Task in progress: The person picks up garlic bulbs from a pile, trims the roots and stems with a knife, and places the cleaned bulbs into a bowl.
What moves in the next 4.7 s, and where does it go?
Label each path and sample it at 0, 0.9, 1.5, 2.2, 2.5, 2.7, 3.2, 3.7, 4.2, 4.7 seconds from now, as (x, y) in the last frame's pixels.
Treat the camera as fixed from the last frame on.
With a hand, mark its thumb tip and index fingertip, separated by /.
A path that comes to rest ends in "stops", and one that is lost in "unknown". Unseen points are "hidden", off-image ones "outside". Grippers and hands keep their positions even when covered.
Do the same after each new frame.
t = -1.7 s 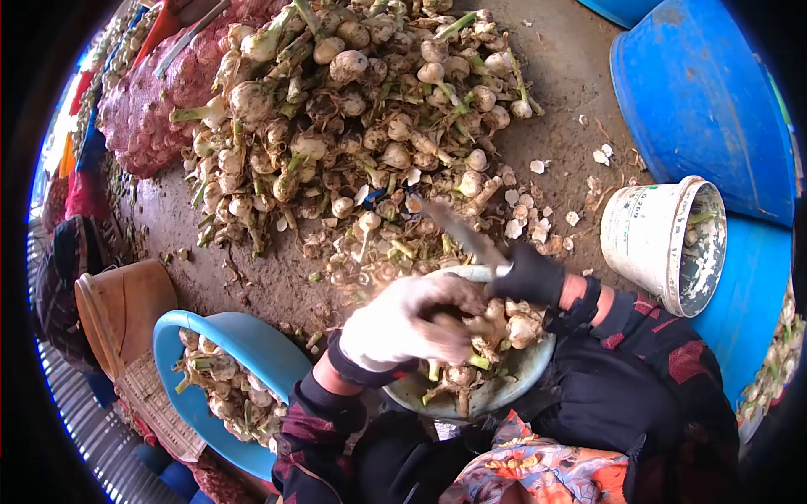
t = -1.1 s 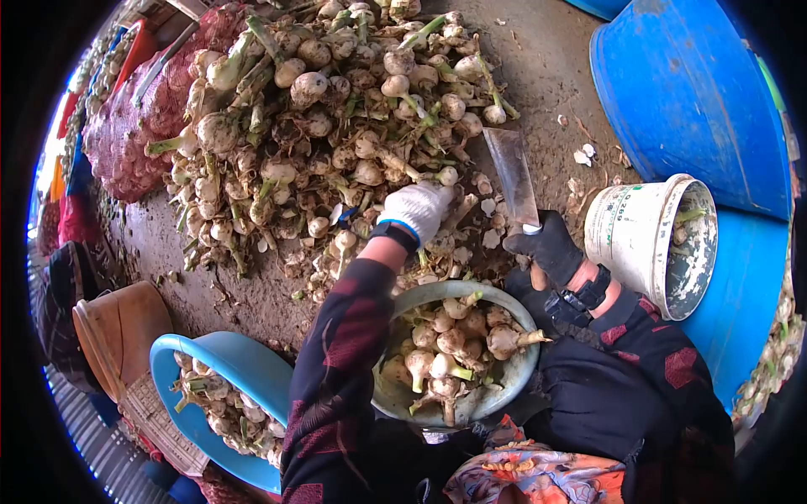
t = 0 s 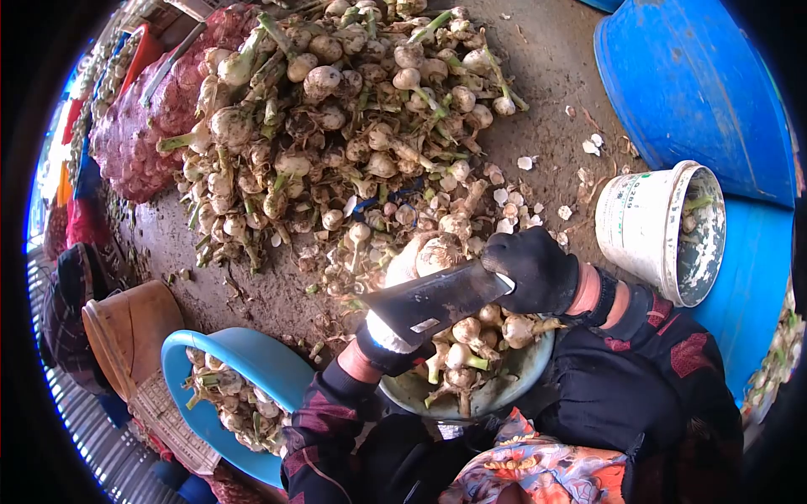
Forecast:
broad-bladed knife: (451, 296) (463, 314) (483, 201) (500, 203) (482, 235) (503, 250) (547, 192) (541, 246) (532, 268) (527, 224)
garlic bulb: (440, 256) (437, 279) (377, 256) (468, 339) (485, 312) (529, 348) hidden hidden hidden hidden
garlic bulb: hidden hidden hidden hidden hidden hidden (455, 201) (527, 201) (504, 236) (512, 308)
left hand: (459, 299)/(460, 251) (463, 311)/(467, 280) (393, 260)/(411, 227) (469, 311)/(478, 301) (469, 292)/(480, 279) (507, 351)/(518, 319) (462, 225)/(467, 217) (569, 172)/(562, 191) (525, 283)/(531, 249) (532, 275)/(540, 272)
right hand: (487, 288)/(492, 272) (487, 300)/(490, 288) (470, 273)/(459, 251) (514, 266)/(519, 245) (517, 280)/(511, 263) (527, 276)/(520, 255) (547, 239)/(548, 230) (567, 249)/(575, 238) (562, 264)/(566, 250) (545, 241)/(547, 236)

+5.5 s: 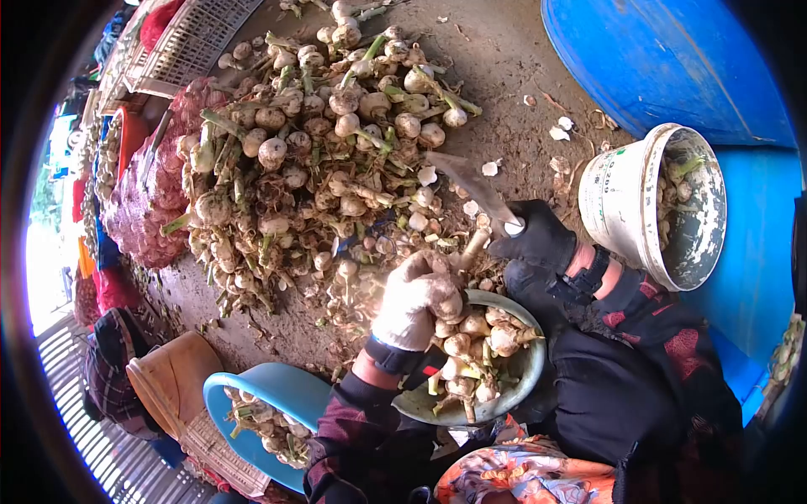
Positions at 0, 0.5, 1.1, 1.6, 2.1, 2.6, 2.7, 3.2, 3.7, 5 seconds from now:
broad-bladed knife: (482, 194) (468, 237) (470, 230) (444, 292) (490, 226) (475, 251) (455, 285) (490, 204) (487, 178) (443, 278)
garlic bulb: (444, 292) (451, 367) (451, 367) (451, 367) (451, 367) (451, 367) (451, 367) hidden hidden hidden
garlic bulb: hidden hidden (398, 221) (430, 261) (440, 306) (427, 256) (433, 258) (407, 246) (422, 269) hidden
left hand: (447, 280)/(443, 273) (414, 286)/(400, 250) (408, 245)/(406, 211) (438, 284)/(435, 243) (456, 339)/(464, 296) (461, 283)/(460, 248) (465, 294)/(467, 263) (374, 245)/(424, 240) (435, 271)/(434, 261) (432, 256)/(420, 223)
right hand: (495, 248)/(502, 240) (492, 277)/(490, 260) (488, 256)/(493, 245) (474, 279)/(481, 265) (509, 242)/(508, 236) (483, 273)/(490, 263) (486, 279)/(490, 264) (486, 273)/(489, 257) (489, 247)/(489, 233) (480, 276)/(485, 263)

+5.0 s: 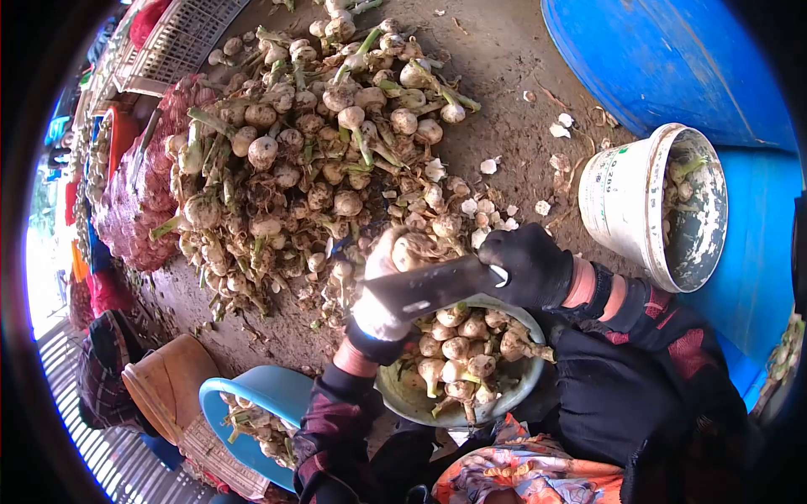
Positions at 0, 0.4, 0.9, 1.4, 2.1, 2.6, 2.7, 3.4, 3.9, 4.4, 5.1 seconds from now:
broad-bladed knife: (444, 283) (458, 300) (485, 212) (471, 227) (496, 192) (450, 259) (446, 271) (494, 197) (482, 173) (464, 225) (472, 213)
garlic bulb: (414, 252) (440, 277) (410, 246) (436, 288) hidden hidden hidden hidden hidden hidden hidden
garlic bulb: hidden hidden hidden hidden (432, 220) (434, 221) (440, 234) (400, 231) (406, 284) (456, 336) (456, 336)
left hand: (432, 261)/(420, 225) (461, 318)/(468, 287) (368, 258)/(432, 236) (450, 286)/(439, 271) (455, 234)/(434, 223) (443, 228)/(437, 194) (450, 254)/(443, 210) (385, 236)/(429, 219) (418, 278)/(416, 271) (389, 275)/(366, 242) (358, 222)/(345, 208)
right hand: (482, 281)/(488, 267) (485, 288)/(482, 275) (486, 284)/(487, 270) (492, 280)/(495, 271) (499, 246)/(506, 240) (489, 254)/(498, 241) (489, 260)/(494, 248) (489, 274)/(500, 260) (484, 242)/(493, 230) (485, 270)/(487, 256) (488, 265)/(492, 255)

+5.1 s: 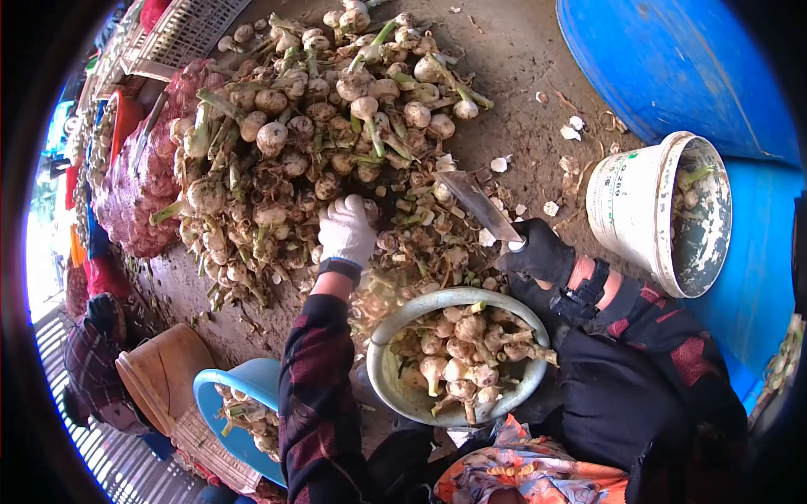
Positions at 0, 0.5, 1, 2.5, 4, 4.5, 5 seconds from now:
broad-bladed knife: (484, 209) (446, 260) (465, 289) (473, 228) (452, 312) (493, 204) (497, 181)
garlic bulb: (361, 209) (408, 228) (441, 264) (444, 375) hidden hidden hidden
garlic bulb: (271, 139) (271, 139) (271, 139) (271, 139) (434, 283) (389, 256) (413, 301)
left hand: (366, 214)/(353, 200) (413, 224)/(411, 203) (468, 294)/(473, 259) (338, 215)/(325, 184) (458, 331)/(461, 289) (338, 273)/(430, 230) (417, 294)/(422, 283)
right hand: (498, 262)/(503, 252) (486, 265)/(492, 253) (494, 275)/(495, 263) (500, 271)/(499, 260) (483, 293)/(485, 279) (492, 265)/(493, 254) (496, 255)/(510, 238)

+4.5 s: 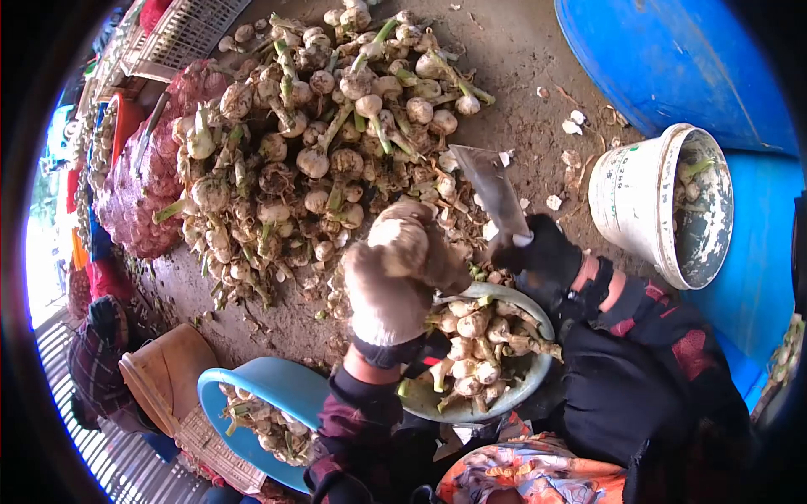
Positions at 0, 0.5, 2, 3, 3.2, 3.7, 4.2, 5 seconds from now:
broad-bladed knife: (497, 197) (501, 173) (440, 273) (493, 193) (499, 193) (503, 178) (466, 219) (496, 245)
garlic bulb: (401, 237) (422, 289) hidden hidden hidden hidden hidden hidden
large garlic bulb: (345, 165) (345, 165) (422, 237) (419, 251) (417, 216) (439, 238) (396, 255) (505, 317)
garlic bulb: hidden hidden (347, 215) (347, 215) (347, 215) (347, 215) (347, 215) (388, 217)
left hand: (346, 262)/(436, 220) (423, 286)/(427, 275) (423, 275)/(416, 222) (397, 254)/(433, 221) (380, 247)/(428, 202) (410, 264)/(419, 203) (389, 261)/(410, 240) (403, 228)/(382, 205)
right hand: (497, 257)/(498, 247) (502, 246)/(514, 229) (488, 263)/(492, 249) (503, 243)/(508, 230) (480, 274)/(480, 248) (499, 256)/(504, 234) (486, 263)/(489, 253) (495, 262)/(501, 250)

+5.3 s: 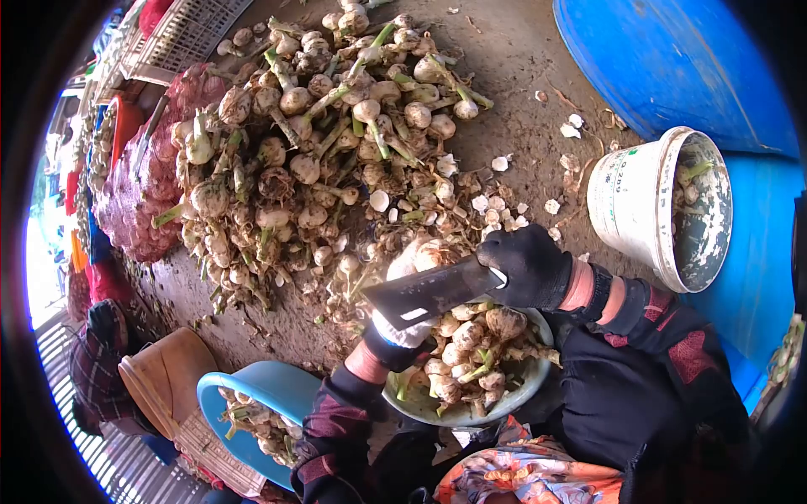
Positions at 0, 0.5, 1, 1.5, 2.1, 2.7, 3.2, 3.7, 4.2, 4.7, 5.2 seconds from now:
broad-bladed knife: (441, 289) (491, 213) (503, 166) (459, 201) (475, 280) (471, 234) (479, 218) (476, 213) (438, 297) (461, 299) (504, 239)
garlic bulb: (432, 257) (449, 293) (475, 244) (437, 268) (405, 310) (417, 376) stops
garlic bulb: hidden hidden hidden hidden hidden hidden (334, 205) (351, 215) (411, 250) (445, 267) (407, 247)
left hand: (440, 306)/(433, 258) (476, 332)/(459, 308) (470, 296)/(453, 236) (452, 263)/(447, 242) (431, 321)/(432, 314) (381, 227)/(366, 213) (339, 215)/(341, 195) (365, 229)/(355, 204) (438, 263)/(411, 217) (465, 302)/(467, 270) (392, 253)/(425, 220)
right hand: (482, 279)/(488, 268) (508, 243)/(515, 235) (487, 243)/(491, 235) (473, 262)/(477, 246) (494, 291)/(493, 278) (500, 270)/(501, 259) (505, 258)/(510, 251) (505, 260)/(512, 253) (484, 282)/(493, 267) (490, 278)/(489, 267) (511, 260)/(516, 254)

